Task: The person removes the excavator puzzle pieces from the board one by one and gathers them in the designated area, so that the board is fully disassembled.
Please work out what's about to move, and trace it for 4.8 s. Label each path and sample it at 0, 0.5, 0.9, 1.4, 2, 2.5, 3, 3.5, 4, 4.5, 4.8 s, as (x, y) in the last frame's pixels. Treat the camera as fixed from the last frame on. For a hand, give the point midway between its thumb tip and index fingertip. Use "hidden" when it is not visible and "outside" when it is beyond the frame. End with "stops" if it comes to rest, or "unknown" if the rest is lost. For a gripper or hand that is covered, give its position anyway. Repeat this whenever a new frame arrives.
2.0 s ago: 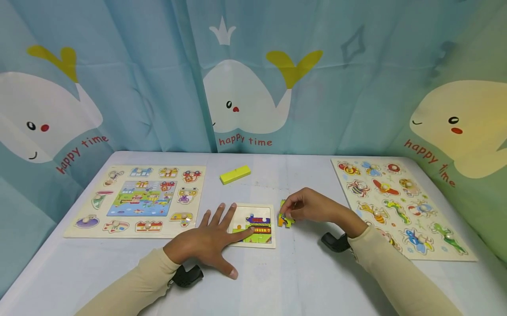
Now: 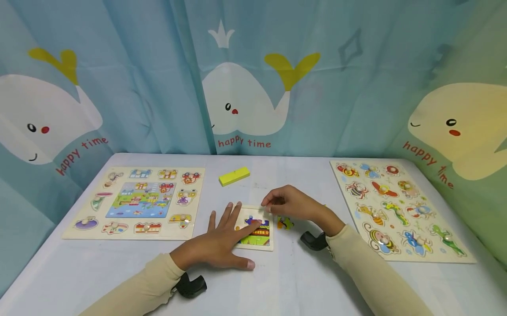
purple, green and red jigsaw piece: (250, 221) (250, 221) (250, 221) (250, 221) (250, 221) (253, 221) (256, 219) (260, 218) (263, 215) (279, 218) (286, 220)
right hand: (276, 208) (266, 214) (262, 215) (261, 208) (259, 210) (261, 218) (263, 212) (268, 210) (271, 206) (287, 209) (295, 214)

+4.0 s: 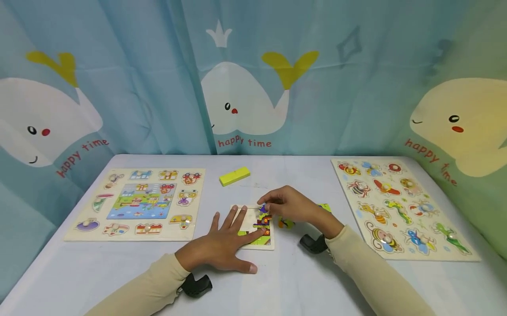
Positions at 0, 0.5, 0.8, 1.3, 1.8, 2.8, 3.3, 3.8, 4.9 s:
purple, green and red jigsaw piece: (264, 215) (280, 217) (288, 220) (300, 224) stops
right hand: (272, 206) (288, 209) (296, 213) (308, 217) (311, 219) (307, 211) (292, 212) (282, 214) (273, 218)

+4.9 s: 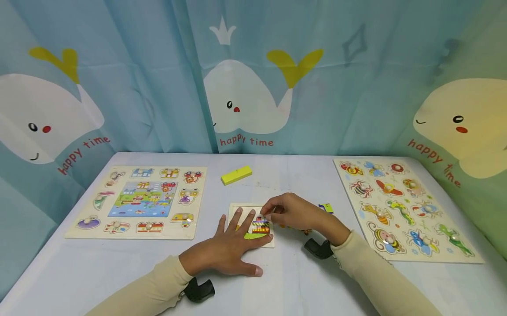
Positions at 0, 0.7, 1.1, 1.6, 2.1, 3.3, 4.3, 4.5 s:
jigsaw piece with purple and red stripes: (261, 225) (261, 225) (260, 225) (260, 225) (262, 224) (294, 217) (323, 219) (324, 222)
right hand: (275, 218) (272, 219) (271, 221) (271, 221) (273, 217) (304, 214) (333, 213) (333, 218)

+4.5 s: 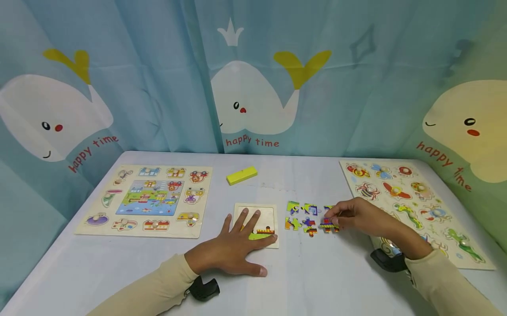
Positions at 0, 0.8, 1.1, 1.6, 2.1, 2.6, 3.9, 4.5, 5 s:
right hand: (339, 220) (344, 217) (340, 215) (326, 210) (313, 210) (297, 210) (258, 223) (255, 226) (254, 225)

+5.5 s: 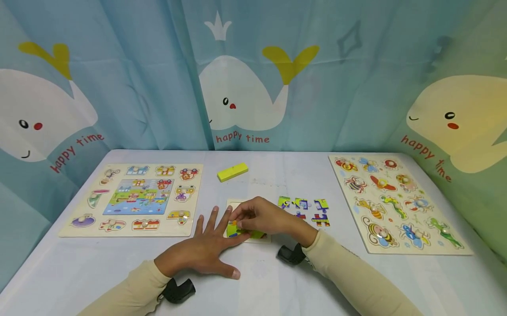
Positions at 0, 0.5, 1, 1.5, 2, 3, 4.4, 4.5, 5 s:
green jigsaw piece with blue corner: (234, 229) (235, 224) (245, 219) (265, 221) (277, 228) (283, 235) stops
right hand: (244, 224) (247, 213) (258, 209) (277, 213) (288, 222) (295, 228) (268, 221) (266, 221) (257, 223)

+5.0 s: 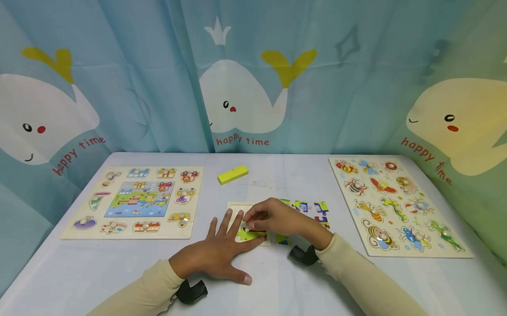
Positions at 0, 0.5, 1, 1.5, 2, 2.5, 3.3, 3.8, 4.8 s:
lime green jigsaw piece: (246, 234) (246, 235) (245, 234) (245, 233) (246, 228) (248, 226) (265, 221) (281, 226) (300, 241)
right hand: (257, 225) (256, 224) (254, 225) (255, 231) (254, 221) (257, 219) (276, 215) (291, 221) (309, 237)

